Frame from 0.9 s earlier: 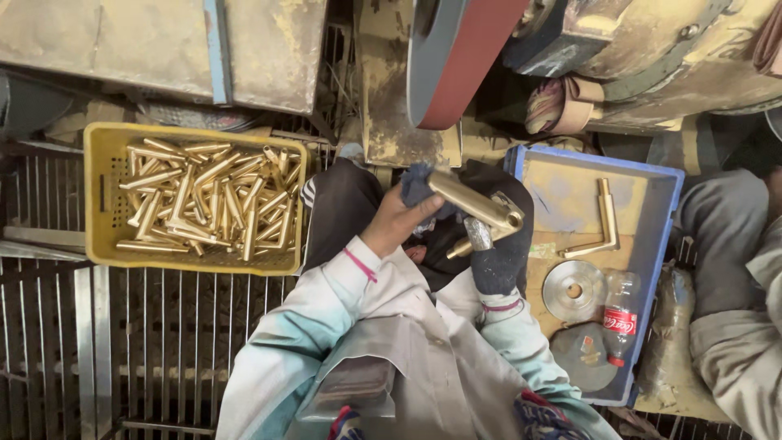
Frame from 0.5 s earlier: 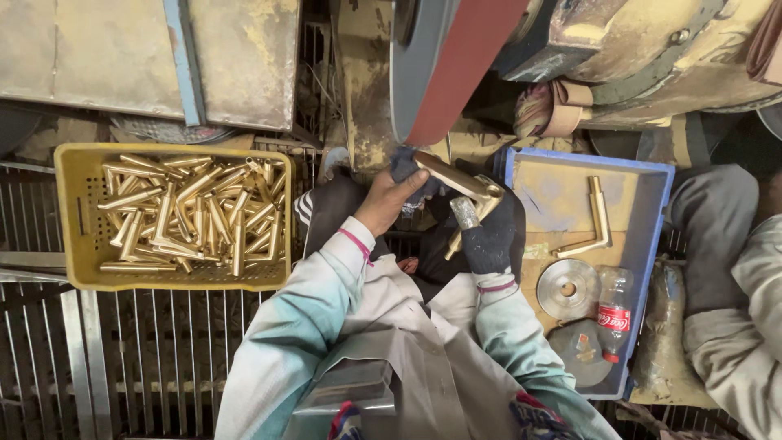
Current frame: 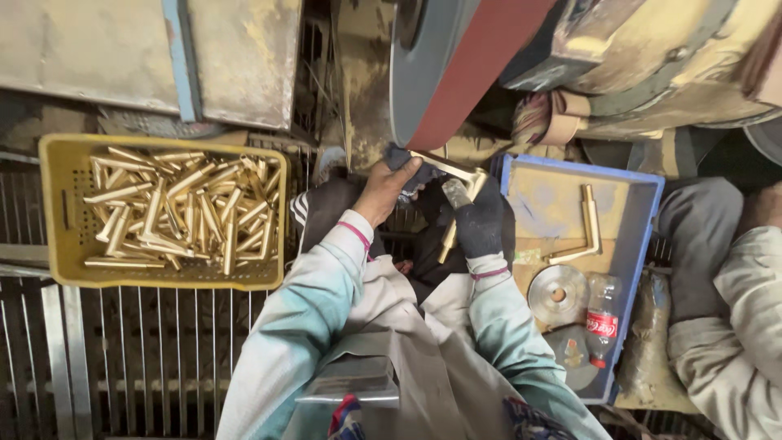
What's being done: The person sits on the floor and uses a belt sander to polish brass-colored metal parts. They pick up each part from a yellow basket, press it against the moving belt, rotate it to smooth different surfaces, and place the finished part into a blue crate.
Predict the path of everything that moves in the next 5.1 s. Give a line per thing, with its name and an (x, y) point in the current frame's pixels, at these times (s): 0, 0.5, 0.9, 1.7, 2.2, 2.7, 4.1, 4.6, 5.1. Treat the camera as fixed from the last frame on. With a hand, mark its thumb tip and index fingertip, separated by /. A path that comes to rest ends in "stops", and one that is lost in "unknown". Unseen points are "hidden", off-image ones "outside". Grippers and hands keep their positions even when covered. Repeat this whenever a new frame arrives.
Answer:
L-shaped brass handle: (458, 174) (475, 253) (471, 277) (417, 257) (361, 232) (206, 229) hidden hidden hidden
dark blue rag: (404, 164) (396, 276) (397, 323) (314, 284) (317, 284) (216, 273) (260, 223) (296, 223) (285, 215)
left hand: (418, 159)/(424, 160) (431, 293)/(419, 242) (435, 333)/(414, 280) (340, 296)/(321, 264) (338, 286)/(322, 261) (204, 255)/(206, 253) (278, 220)/(256, 206) (306, 224)/(294, 201) (297, 215)/(283, 195)
right hand: (448, 188)/(459, 179) (486, 236)/(501, 206) (500, 252)/(475, 216) (422, 250)/(414, 228) (358, 220)/(344, 212) (322, 242)/(307, 227) (335, 232)/(320, 222) (454, 229)/(463, 207) (556, 236)/(587, 225)

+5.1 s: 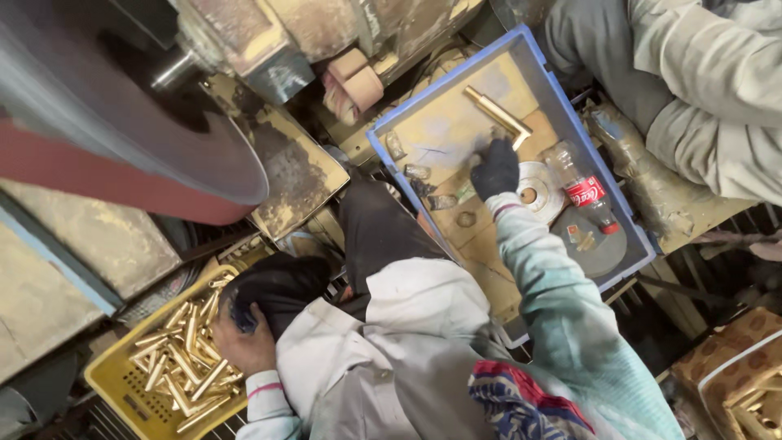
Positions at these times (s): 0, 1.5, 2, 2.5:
L-shaped brass handle: (501, 119) (424, 156) (421, 158) (453, 164)
dark blue rag: (242, 312) (241, 299) (254, 286) (236, 303)
left hand: (253, 303)/(229, 299) (254, 292)/(229, 287) (266, 286)/(236, 275) (255, 291)/(236, 289)
right hand: (471, 147)/(488, 114) (423, 179)/(432, 162) (415, 181)/(430, 165) (456, 180)/(468, 150)

